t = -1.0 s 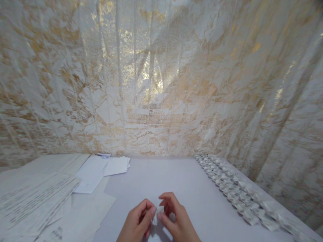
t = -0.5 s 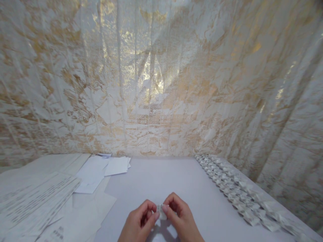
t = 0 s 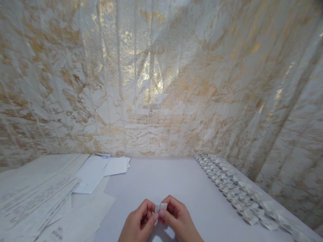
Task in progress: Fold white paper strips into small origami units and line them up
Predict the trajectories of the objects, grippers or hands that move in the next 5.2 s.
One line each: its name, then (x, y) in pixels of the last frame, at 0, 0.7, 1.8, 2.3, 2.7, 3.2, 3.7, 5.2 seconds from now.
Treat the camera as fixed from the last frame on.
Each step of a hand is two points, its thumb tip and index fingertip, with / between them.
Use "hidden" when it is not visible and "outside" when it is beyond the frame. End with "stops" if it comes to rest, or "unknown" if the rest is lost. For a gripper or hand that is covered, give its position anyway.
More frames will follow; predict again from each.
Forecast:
small white folded paper origami unit: (160, 210) (160, 212) (159, 215) (158, 213) (158, 209) (158, 204) (159, 208) (157, 209)
left hand: (160, 211)/(156, 218) (158, 209)/(157, 209) (159, 215)/(159, 208) (157, 207)/(152, 221) (156, 207)/(152, 221) (156, 205)/(156, 204) (157, 210)/(156, 210) (155, 205)/(150, 212)
right hand: (159, 211)/(162, 215) (167, 207)/(158, 210) (161, 206)/(162, 214) (158, 208)/(159, 217) (160, 204)/(163, 214) (162, 209)/(159, 202) (162, 206)/(160, 213) (158, 215)/(159, 210)

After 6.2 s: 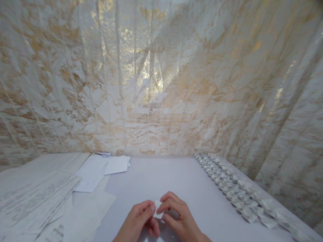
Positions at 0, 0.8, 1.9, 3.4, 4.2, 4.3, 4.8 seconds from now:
small white folded paper origami unit: (158, 210) (159, 210) (159, 208) (159, 213) (161, 216) (161, 214) (158, 209)
left hand: (158, 202)/(158, 217) (163, 209)/(159, 223) (160, 206)/(157, 217) (164, 215)/(157, 223) (157, 227)/(158, 218) (154, 224)/(158, 216) (156, 210)/(156, 210)
right hand: (161, 214)/(155, 216) (160, 208)/(159, 205) (159, 210)/(157, 206) (158, 208)/(160, 217) (158, 206)/(161, 214) (160, 203)/(159, 208) (157, 210)/(159, 209)

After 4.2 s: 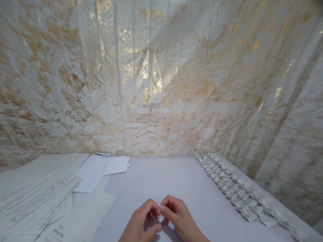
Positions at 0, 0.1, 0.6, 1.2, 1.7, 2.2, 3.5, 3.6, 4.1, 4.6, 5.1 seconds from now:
small white folded paper origami unit: (161, 216) (161, 214) (158, 210) (158, 214) (158, 215) (164, 212) (159, 212) (158, 212) (159, 215) (157, 207) (156, 211)
left hand: (157, 228)/(158, 218) (154, 224)/(158, 216) (156, 210)/(156, 210) (158, 211)/(153, 213) (159, 210)/(149, 214) (161, 209)/(161, 220) (162, 210)/(156, 224) (163, 211)/(156, 224) (162, 210)/(155, 225) (158, 211)/(158, 208) (157, 210)/(156, 214)
right hand: (158, 206)/(161, 215) (160, 203)/(159, 208) (157, 210)/(159, 210) (158, 208)/(161, 207) (158, 209)/(160, 204) (164, 215)/(163, 215) (158, 208)/(164, 207) (159, 208)/(162, 203) (162, 210)/(161, 211) (157, 209)/(160, 210) (157, 214)/(156, 211)

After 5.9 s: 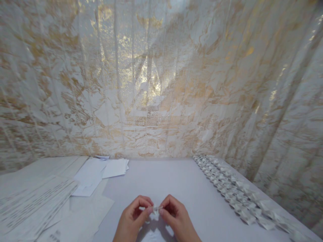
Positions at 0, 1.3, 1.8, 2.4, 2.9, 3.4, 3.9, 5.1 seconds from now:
small white folded paper origami unit: (156, 210) (157, 213) (158, 213) (157, 214) (156, 214) (154, 215) (155, 217) (253, 225)
left hand: (152, 206)/(150, 214) (154, 210)/(154, 220) (155, 212)/(156, 215) (151, 217)/(154, 211) (150, 211)/(151, 206) (151, 218)/(153, 207) (152, 217)/(153, 207) (153, 207)/(151, 207)
right hand: (157, 210)/(161, 214) (158, 205)/(160, 215) (163, 213)/(161, 206) (164, 214)/(160, 206) (164, 216)/(159, 204) (161, 219)/(157, 207) (161, 220)/(156, 215) (258, 223)/(256, 230)

